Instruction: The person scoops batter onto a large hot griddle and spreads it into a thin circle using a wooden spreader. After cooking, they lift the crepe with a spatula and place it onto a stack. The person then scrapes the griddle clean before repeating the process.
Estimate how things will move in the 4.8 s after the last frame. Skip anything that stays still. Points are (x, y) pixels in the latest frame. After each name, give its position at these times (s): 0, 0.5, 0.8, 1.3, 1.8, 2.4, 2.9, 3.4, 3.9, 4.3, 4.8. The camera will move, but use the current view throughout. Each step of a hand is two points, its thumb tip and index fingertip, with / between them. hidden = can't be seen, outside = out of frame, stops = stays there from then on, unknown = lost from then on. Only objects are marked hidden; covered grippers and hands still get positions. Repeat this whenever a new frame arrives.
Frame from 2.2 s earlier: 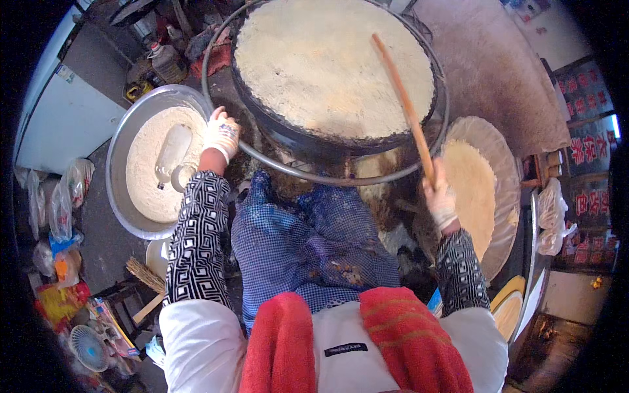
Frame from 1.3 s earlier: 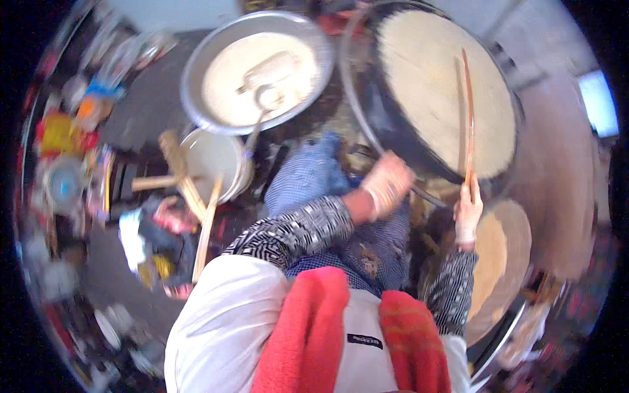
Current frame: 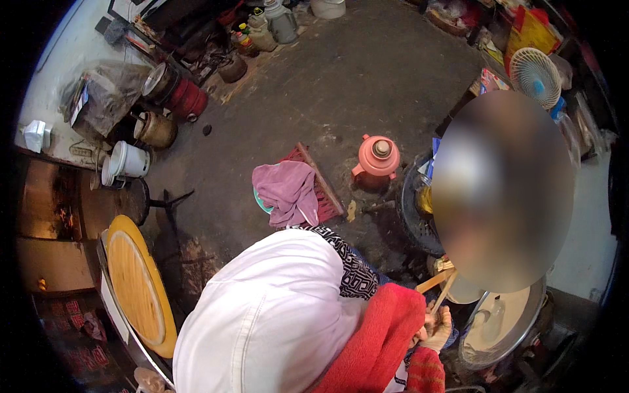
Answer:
long wooden spreader stick: (444, 292) (439, 286) (469, 345) (465, 312) (422, 331) (407, 366) (478, 287) (372, 366) (435, 337) (452, 326) (408, 361)
left hand: (410, 346)/(421, 340) (374, 348)/(373, 344) (350, 327)/(355, 329) (439, 319)/(467, 328) (399, 357)/(409, 363) (416, 370)/(422, 387) (499, 298)/(513, 314) (381, 375)/(386, 392) (450, 347)/(464, 356) (493, 291)/(505, 305) (404, 325)/(415, 327)
right hand: (447, 316)/(442, 308) (391, 371)/(400, 356) outside (357, 304)/(369, 320) (336, 331)/(330, 337) (377, 354)/(377, 350) (436, 311)/(441, 318) (356, 334)/(352, 333) (399, 343)/(403, 337) (392, 331)/(400, 343) (372, 337)/(371, 345)

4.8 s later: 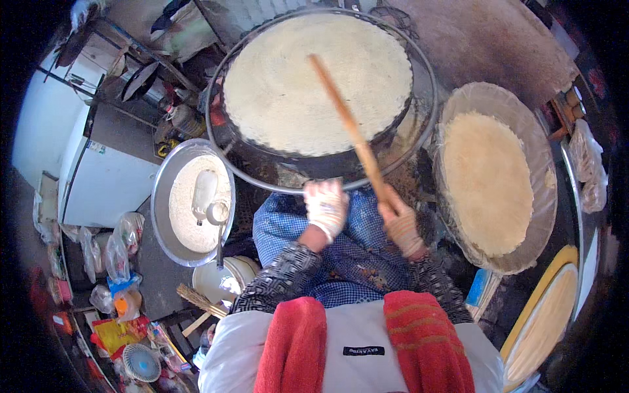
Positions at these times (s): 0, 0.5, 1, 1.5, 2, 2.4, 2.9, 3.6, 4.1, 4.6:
long wooden spreader stick: (354, 133) (404, 161) (369, 146) (296, 171) (404, 166) (318, 120) (273, 174) (356, 163) (317, 147) (273, 159)
left hand: (346, 197)/(335, 187) (395, 157)/(402, 118) (354, 133)/(353, 105) (278, 164)/(261, 133) (396, 154)/(397, 119) (311, 112)/(300, 88) (260, 173)/(242, 141) (348, 167)/(335, 127) (273, 180)/(263, 160) (318, 193)/(313, 190)
right hand: (382, 206)/(387, 188) (405, 254)/(412, 233) (404, 216)/(396, 202) (354, 224)/(345, 207) (409, 240)/(411, 223) (352, 178)/(349, 169) (327, 225)/(325, 201) (404, 236)/(396, 223) (357, 214)/(356, 196) (324, 207)/(323, 188)

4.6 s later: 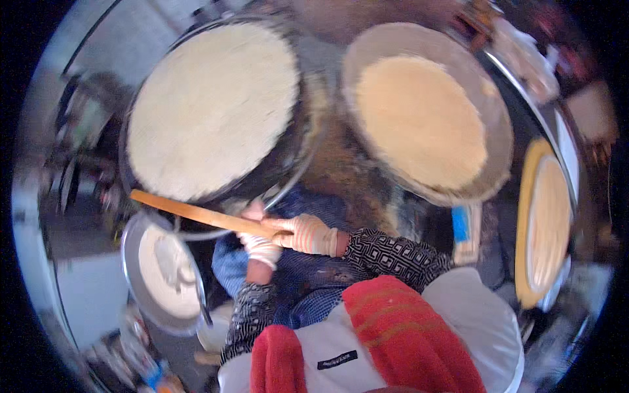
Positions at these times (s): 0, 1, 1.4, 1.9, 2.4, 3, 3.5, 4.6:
long wooden spreader stick: (211, 218) (270, 161) (228, 244) (256, 200) (215, 225) (236, 249) (257, 334) (235, 324)
round rotating griddle with ring handle: (217, 116) (185, 167) (185, 167) (185, 167) (185, 167) (199, 209) (216, 224) (216, 224)
left hand: (271, 221)/(265, 220) (254, 153)/(232, 133) (221, 238)/(183, 214) (271, 157)/(252, 127) (188, 224)/(163, 213) (332, 204)/(315, 203) (336, 230)/(326, 218) (311, 236)/(309, 233)
right hand: (279, 240)/(270, 221) (348, 210)/(336, 203) (337, 273)/(328, 250) (345, 250)/(341, 229) (298, 243)/(284, 221) (369, 177)/(361, 156) (277, 316)/(251, 311) outside

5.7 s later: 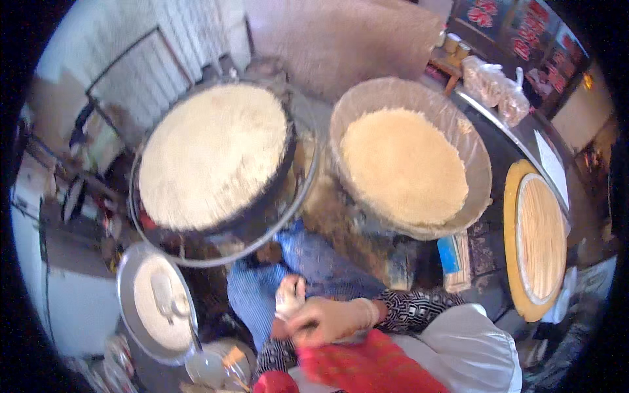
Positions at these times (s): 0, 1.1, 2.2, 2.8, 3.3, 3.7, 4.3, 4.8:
blue-handled scraper: (449, 254) (429, 232) (283, 212) (276, 209) (269, 201) (260, 208) (262, 214) (249, 232)
large thin crepe: (213, 155) (213, 155) (213, 155) (213, 155) (213, 155) (213, 155) (224, 163) (222, 166)
round rotating griddle with ring handle: (217, 161) (217, 161) (225, 167) (222, 181) (222, 181) (222, 181) (222, 181) (237, 172)
left hand: (304, 286)/(300, 282) (313, 300)/(309, 295) (182, 257)/(179, 256) (357, 284)/(347, 269) (269, 298)/(245, 285) (301, 323)/(273, 310) (195, 276)/(174, 261) (218, 273)/(216, 272)
right hand: (302, 339)/(305, 332) (422, 260)/(422, 245) (287, 206)/(281, 202) (285, 197)/(280, 196) (278, 189)/(276, 188) (269, 195)/(265, 193) (271, 202)/(266, 200) (266, 221)/(252, 223)

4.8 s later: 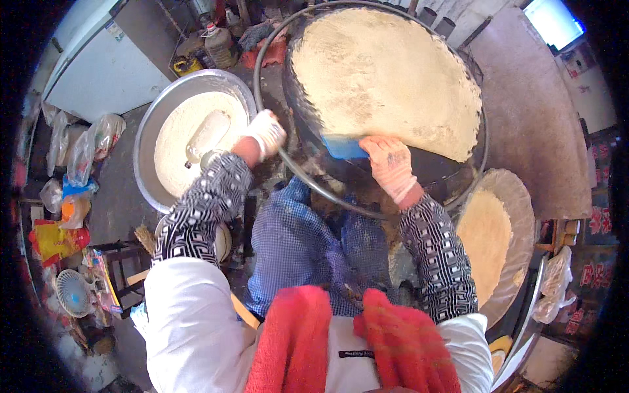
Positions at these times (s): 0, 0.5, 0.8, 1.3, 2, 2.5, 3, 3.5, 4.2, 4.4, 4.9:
blue-handled scraper: (347, 146) (329, 130) (335, 130) (350, 120) (344, 119) (355, 112) (357, 131) (369, 94) (396, 206) (401, 237) (406, 302)
large thin crepe: (386, 81) (391, 90) (390, 92) (400, 93) (410, 99) (428, 110) (418, 105) (436, 106) (439, 104) (430, 120) (440, 114)
round rotating griddle with ring handle: (383, 96) (398, 122) stops
left hand: (270, 145)/(268, 143) (329, 242)/(328, 213) (316, 230)/(308, 205) (310, 218)/(302, 193) (401, 270)/(397, 261) (317, 263)/(310, 240) (317, 258)/(310, 236) (324, 264)/(318, 243) (321, 262)/(315, 242) (318, 253)/(311, 234) (297, 204)/(295, 189)
right hand: (370, 154)/(360, 144) (354, 136)/(347, 130) (359, 133)/(352, 129) (371, 129)/(367, 123) (362, 127)/(360, 121) (366, 121)/(363, 115) (371, 128)/(370, 119) (378, 103)/(377, 102) (434, 117)/(433, 118) (439, 146)/(438, 145) (393, 308)/(400, 300)

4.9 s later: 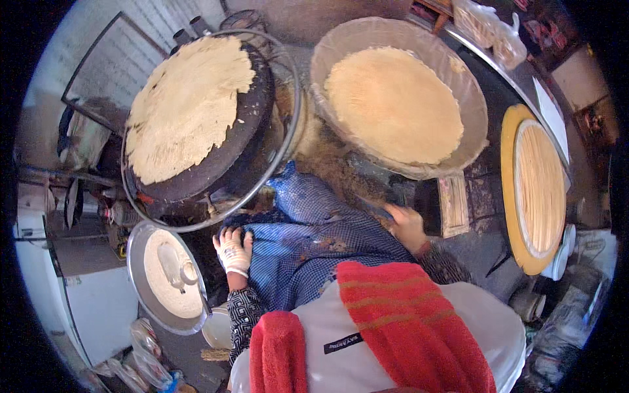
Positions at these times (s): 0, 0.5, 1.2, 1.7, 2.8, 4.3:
blue-handled scraper: (376, 207) (454, 203) (456, 207) (456, 207) (456, 207) (331, 197)
large thin crepe: (187, 106) (187, 106) (184, 133) (281, 116) (387, 93) (297, 149)
left hand: (248, 238)/(237, 231) (212, 196)/(190, 179) (228, 164)/(207, 155) (270, 258)/(247, 244) (238, 272)/(223, 262) (168, 267)/(172, 263)
right hand: (390, 217)/(387, 205) (448, 212)/(458, 206) (275, 161)/(271, 166) (372, 71)/(367, 70) (351, 112)/(353, 113) (337, 203)/(326, 194)

